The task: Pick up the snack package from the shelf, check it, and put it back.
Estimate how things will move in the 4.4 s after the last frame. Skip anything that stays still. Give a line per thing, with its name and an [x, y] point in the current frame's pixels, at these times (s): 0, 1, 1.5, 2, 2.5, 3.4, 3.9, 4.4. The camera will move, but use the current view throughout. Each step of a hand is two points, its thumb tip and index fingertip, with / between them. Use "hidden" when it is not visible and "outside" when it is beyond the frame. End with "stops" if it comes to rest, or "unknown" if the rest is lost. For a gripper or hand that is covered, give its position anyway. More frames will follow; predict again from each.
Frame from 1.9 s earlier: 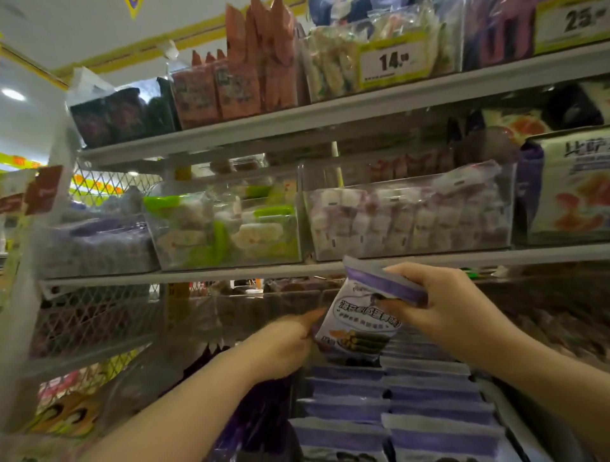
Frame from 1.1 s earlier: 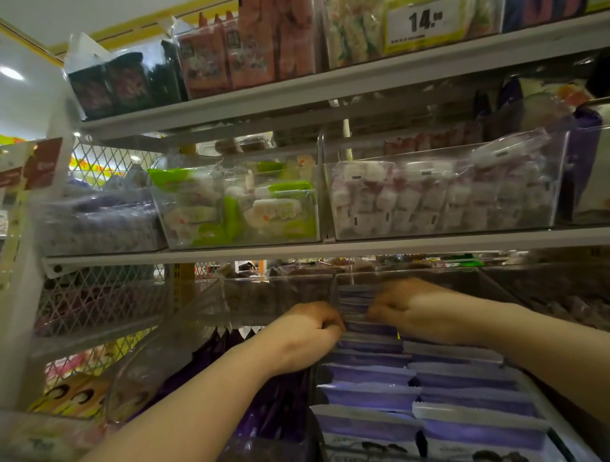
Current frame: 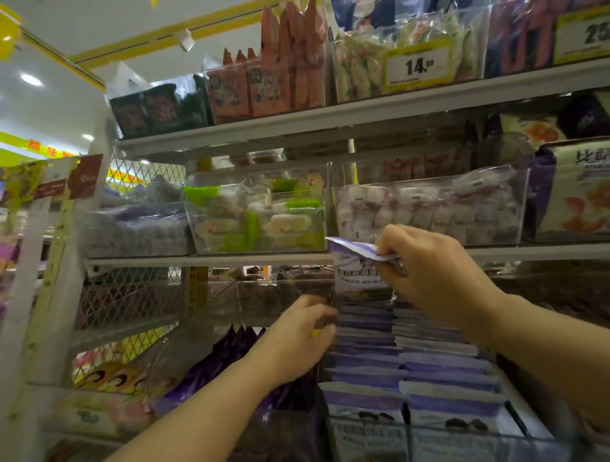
white and purple seaweed roll snack packet: [362, 269] outside outside outside outside outside outside outside
left hand: [335, 322]/[344, 310] outside outside outside outside outside outside outside
right hand: [377, 267]/[383, 256] outside outside outside outside outside outside outside

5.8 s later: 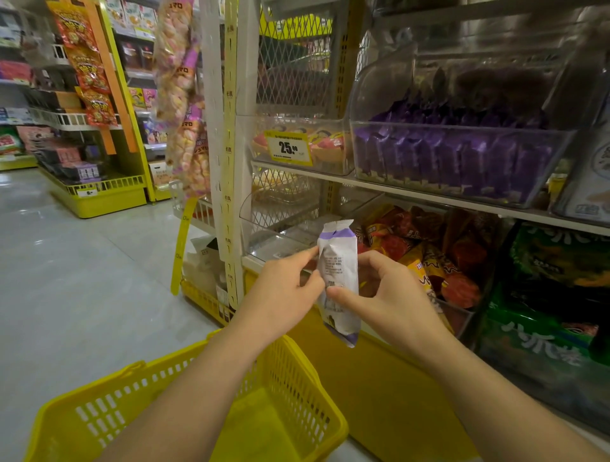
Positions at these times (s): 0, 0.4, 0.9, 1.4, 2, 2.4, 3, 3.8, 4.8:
white and purple seaweed roll snack packet: [338, 280] [327, 290] [338, 282] [345, 263] [526, 188] outside outside outside outside
left hand: [321, 268]/[330, 241] [306, 252]/[305, 255] [327, 291]/[319, 249] [361, 264]/[347, 215] [504, 197]/[529, 146] outside outside outside outside
right hand: [326, 289]/[337, 264] [317, 301]/[317, 274] [332, 288]/[328, 261] [336, 281]/[337, 233] [539, 181]/[537, 76] outside outside outside outside

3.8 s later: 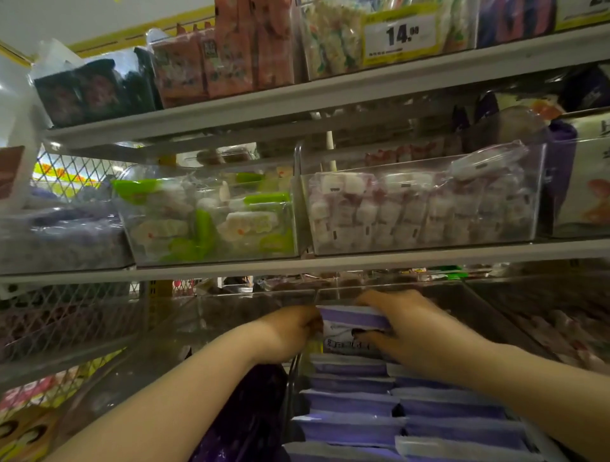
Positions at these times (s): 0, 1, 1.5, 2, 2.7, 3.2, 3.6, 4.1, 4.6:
white and purple seaweed roll snack packet: [351, 331] [350, 363] hidden hidden hidden hidden hidden hidden hidden
white and purple seaweed roll snack packet: hidden hidden [360, 318] [277, 328] outside outside outside outside outside
left hand: [318, 319]/[335, 316] [315, 341]/[332, 356] [318, 349]/[337, 350] [187, 322]/[203, 271] outside outside outside outside outside
right hand: [354, 333]/[343, 308] [359, 333]/[358, 328] [368, 318]/[373, 297] [302, 318]/[314, 300] outside outside outside outside outside

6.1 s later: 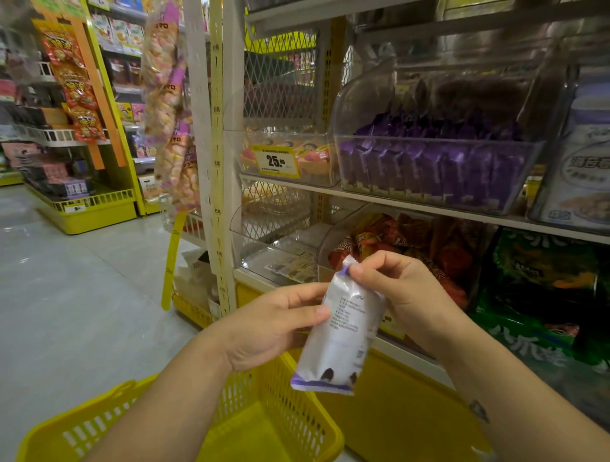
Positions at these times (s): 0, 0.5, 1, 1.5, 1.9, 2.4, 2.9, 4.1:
white and purple seaweed roll snack packet: [338, 329] [327, 316] [295, 274] [299, 269] [299, 264] [340, 278] [340, 291] [347, 299]
left hand: [336, 314]/[355, 293] [328, 307]/[329, 273] [277, 259]/[277, 235] [280, 259]/[289, 249] [284, 257]/[277, 239] [330, 287]/[329, 244] [325, 278]/[325, 243] [339, 302]/[335, 289]
right hand: [351, 272]/[352, 281] [350, 278]/[340, 280] [332, 314]/[326, 299] [334, 299]/[326, 285] [326, 295]/[324, 268] [344, 271]/[330, 262] [327, 290]/[330, 269] [340, 293]/[339, 272]

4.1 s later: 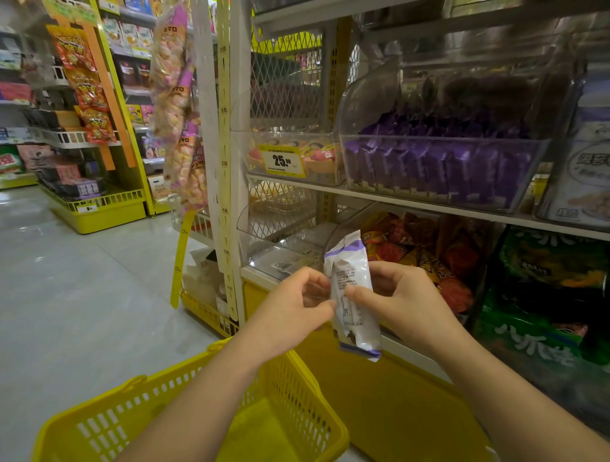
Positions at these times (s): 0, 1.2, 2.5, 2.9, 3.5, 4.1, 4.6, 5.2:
white and purple seaweed roll snack packet: [352, 296] outside outside outside hidden hidden hidden hidden
white and purple seaweed roll snack packet: hidden hidden hidden hidden outside outside [409, 186] [313, 314]
left hand: [344, 299]/[340, 286] outside [593, 43]/outside [582, 54]/[605, 71] [581, 59]/[605, 77] outside [418, 135]/[416, 140] [294, 265]/[313, 278]
right hand: [345, 290]/[343, 269] outside outside outside outside outside [420, 170]/[424, 150] [326, 266]/[313, 278]

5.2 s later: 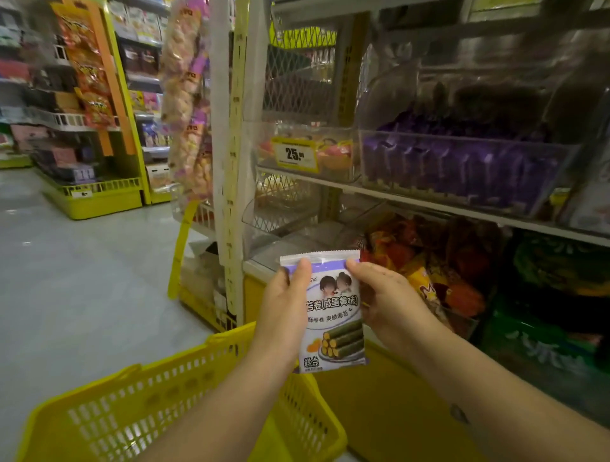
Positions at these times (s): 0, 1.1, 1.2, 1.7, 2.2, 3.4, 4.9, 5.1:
white and purple seaweed roll snack packet: [326, 311] [354, 294] [355, 289] [356, 288] [367, 309] [344, 286] [343, 312] [345, 312]
left hand: [308, 259]/[328, 273] [340, 309]/[346, 289] [333, 303]/[335, 269] [356, 323]/[360, 265] [356, 336]/[388, 292] [325, 302]/[340, 291] [325, 289]/[321, 246] [326, 297]/[323, 248]
right hand: [342, 262]/[327, 274] [361, 283]/[344, 292] [360, 281]/[350, 287] [373, 265]/[359, 255] [399, 253]/[388, 261] [374, 282]/[359, 241] [330, 317]/[329, 291] [333, 310]/[331, 290]

